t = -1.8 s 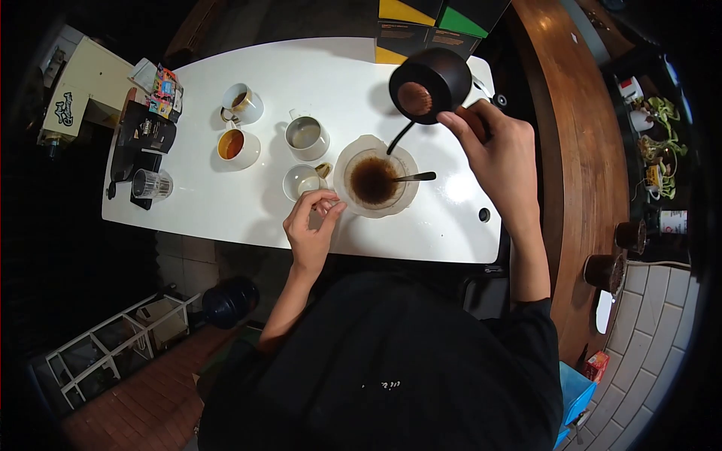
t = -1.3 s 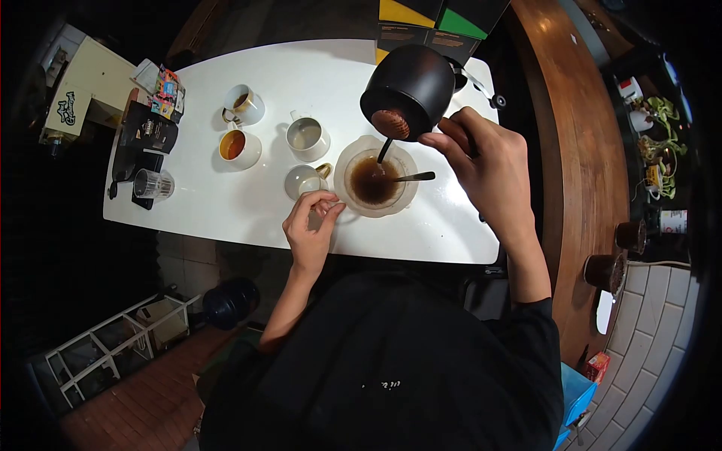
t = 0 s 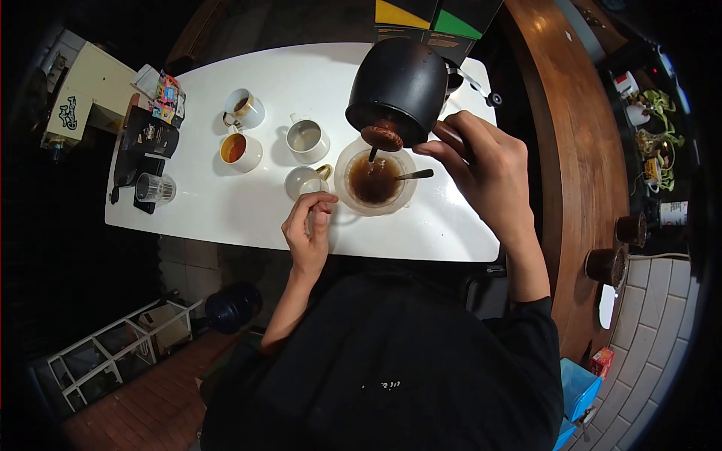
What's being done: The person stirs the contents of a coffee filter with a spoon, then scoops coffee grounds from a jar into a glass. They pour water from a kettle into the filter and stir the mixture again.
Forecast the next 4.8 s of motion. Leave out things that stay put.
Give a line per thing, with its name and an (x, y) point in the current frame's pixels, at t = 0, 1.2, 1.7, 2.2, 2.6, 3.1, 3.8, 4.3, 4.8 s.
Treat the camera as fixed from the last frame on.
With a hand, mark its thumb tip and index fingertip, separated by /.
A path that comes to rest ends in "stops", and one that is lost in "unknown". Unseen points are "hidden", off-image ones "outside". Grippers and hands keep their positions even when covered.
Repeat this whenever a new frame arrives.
black gooseneck kettle: (398, 92) (404, 110) (413, 109) (428, 97) (421, 101) (503, 139) (472, 183) (459, 172) (458, 169)
left hand: (326, 208)/(330, 199) (310, 222)/(327, 207) (313, 224)/(327, 205) (312, 221)/(327, 203) (310, 220)/(325, 200) (324, 217)/(327, 209) (380, 212)/(340, 186) (379, 212)/(348, 190) (376, 215)/(365, 192)
right hand: (417, 145)/(449, 138) (421, 163)/(454, 155) (424, 160)/(456, 156) (436, 160)/(471, 152) (433, 164)/(466, 152) (515, 162)/(507, 189) (480, 193)/(468, 214) (468, 181)/(460, 202) (475, 179)/(482, 185)

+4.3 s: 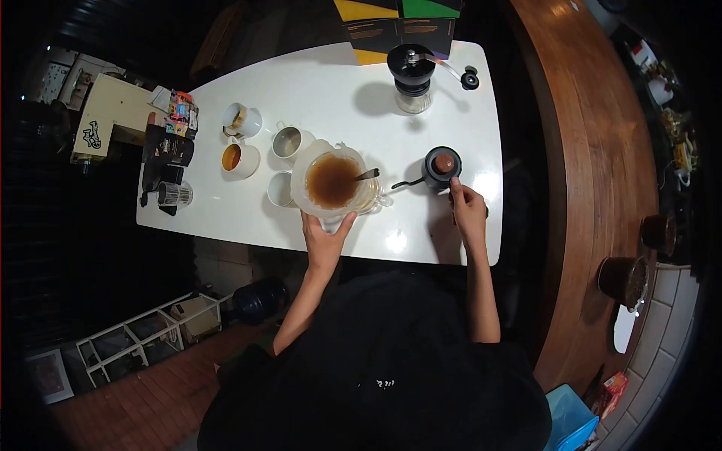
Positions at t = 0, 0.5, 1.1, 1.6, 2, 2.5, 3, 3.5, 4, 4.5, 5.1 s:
metal stirring spoon: (364, 176) (364, 176) (337, 187) (333, 185) (324, 180) (329, 176) (351, 167) (362, 163) stops
clear ribbed glass: (174, 195) (174, 195) (174, 195) (174, 195) (174, 195) (174, 195) (174, 195) (174, 195) (174, 195) (175, 193) (166, 220)
left hand: (351, 214)/(320, 192) (355, 216)/(342, 193) (359, 214)/(334, 184) (359, 212)/(335, 183) (357, 210)/(335, 182) (352, 206)/(331, 177) (347, 214)/(321, 184) (270, 233)/(278, 240) (190, 220)/(172, 225) (182, 195)/(167, 189) (170, 220)/(148, 205)
right hand: (453, 177)/(448, 201) (438, 176)/(452, 181) (344, 194)/(335, 180) (343, 192)/(328, 179) (339, 189)/(324, 178) (336, 183)/(326, 172) (348, 170)/(356, 163) (387, 195)/(396, 207) (229, 263)/(234, 263) (176, 244)/(176, 240) (156, 237)/(148, 230)

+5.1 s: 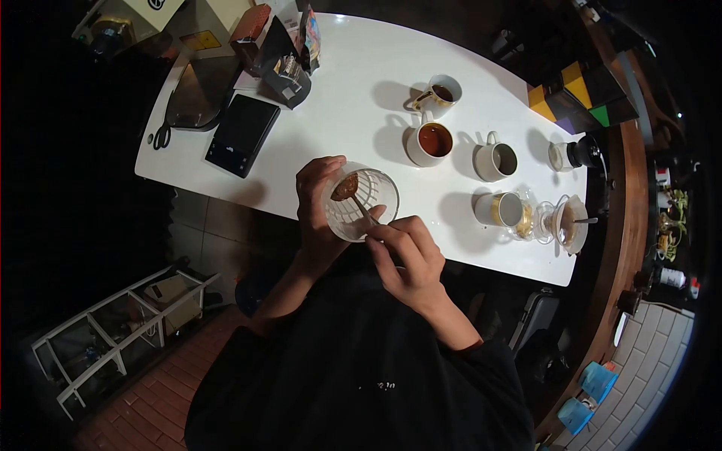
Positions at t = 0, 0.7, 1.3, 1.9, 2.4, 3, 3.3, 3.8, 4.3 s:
clear ribbed glass: (360, 204) (496, 231) (562, 261) (550, 253) (519, 251) (341, 196) (281, 159) (279, 141) (283, 144)
metal coffee-grounds spoon: (359, 203) (513, 232) (589, 266) (620, 244) (549, 269) (358, 197) (294, 159) (287, 130) hidden
left hand: (382, 208)/(337, 165) (496, 233)/(503, 198) (559, 268)/(569, 242) (551, 262)/(553, 236) (524, 263)/(519, 229) (366, 210)/(328, 174) (309, 168)/(274, 144) (306, 152)/(272, 128) (395, 224)/(362, 195)
right hand: (365, 240)/(369, 226) (519, 236)/(524, 228) (602, 261)/(597, 259) (624, 252)/(626, 251) (549, 278)/(560, 269) (395, 225)/(393, 204) (381, 222)/(377, 206) (385, 214)/(382, 199) (566, 261)/(564, 260)

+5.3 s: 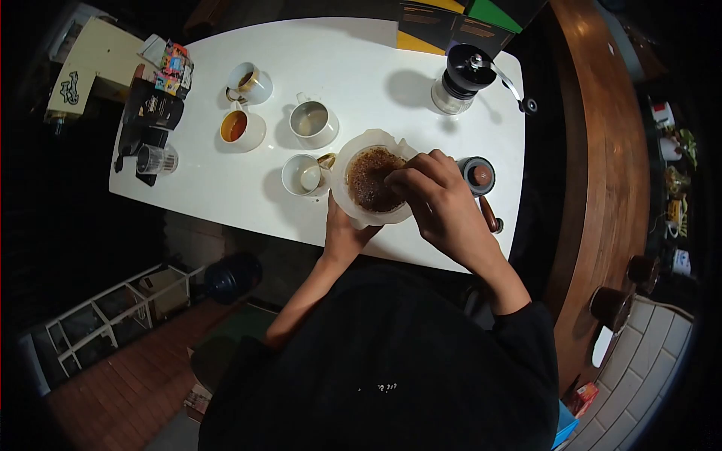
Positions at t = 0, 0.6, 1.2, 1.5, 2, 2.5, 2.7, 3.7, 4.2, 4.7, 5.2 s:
metal stirring spoon: (386, 184) (376, 188) (384, 175) (380, 180) (375, 193) (378, 182) (370, 187) (372, 182) (374, 188) (375, 181) (372, 191)
left hand: (386, 216)/(363, 176) (397, 201)/(377, 167) (396, 202)/(374, 166) (399, 203)/(373, 162) (401, 201)/(371, 160) (402, 199)/(377, 161) stops
right hand: (409, 201)/(399, 186) (409, 196)/(387, 186) (414, 193)/(390, 172) (409, 195)/(386, 176) (405, 203)/(384, 187) (405, 195)/(383, 180) (399, 200)/(380, 182) (394, 187)/(384, 174) (394, 195)/(382, 182) (391, 189)/(379, 176) (399, 198)/(383, 184)

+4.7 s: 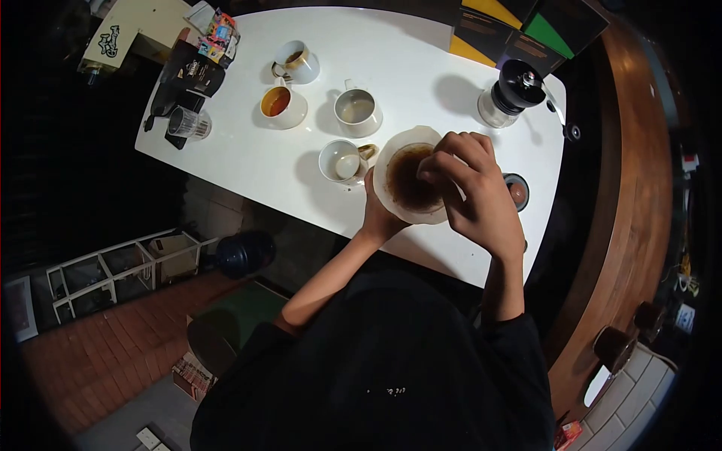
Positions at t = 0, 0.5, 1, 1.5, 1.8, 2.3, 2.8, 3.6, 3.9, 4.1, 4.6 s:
metal stirring spoon: (420, 178) (414, 189) (435, 182) (427, 181) (459, 173) (467, 183) (453, 195) (459, 209) stops
left hand: (439, 202)/(421, 160) (438, 203)/(422, 162) (438, 203)/(425, 163) (436, 205)/(424, 163) (432, 208)/(414, 163) (427, 209)/(414, 170) (423, 210)/(417, 178) (345, 233)/(362, 232) (351, 226)/(390, 222) (344, 236)/(390, 242) (259, 273)/(307, 243)
right hand: (435, 190)/(426, 174) (441, 200)/(428, 183) (448, 187)/(442, 176) (443, 185)/(440, 177) (488, 183)/(486, 181) (477, 213)/(483, 203) (454, 200)/(458, 183) (488, 269)/(487, 269) (340, 324)/(327, 292) (299, 310)/(284, 276) (297, 276)/(305, 243)

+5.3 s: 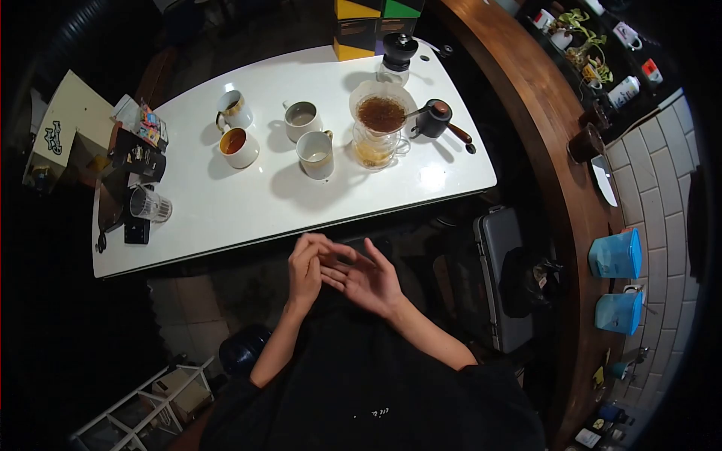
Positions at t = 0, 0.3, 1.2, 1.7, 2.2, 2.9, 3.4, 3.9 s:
metal stirring spoon: (414, 113) (414, 113) (414, 113) (417, 115) (409, 112) (402, 109) (395, 96) (398, 107)
left hand: (317, 254)/(327, 250) (326, 259)/(328, 269) (387, 154)/(336, 123) (398, 157)/(346, 121) (395, 149)/(377, 121) (395, 140)/(383, 116) (398, 137)/(384, 113) (400, 135)/(385, 110)
right hand: (370, 238)/(334, 246) (358, 235)/(353, 256) (458, 109)/(454, 130) (417, 122)/(433, 128) (409, 111)/(420, 124) (403, 115)/(411, 109) (398, 109)/(409, 100) (405, 120)/(401, 105)

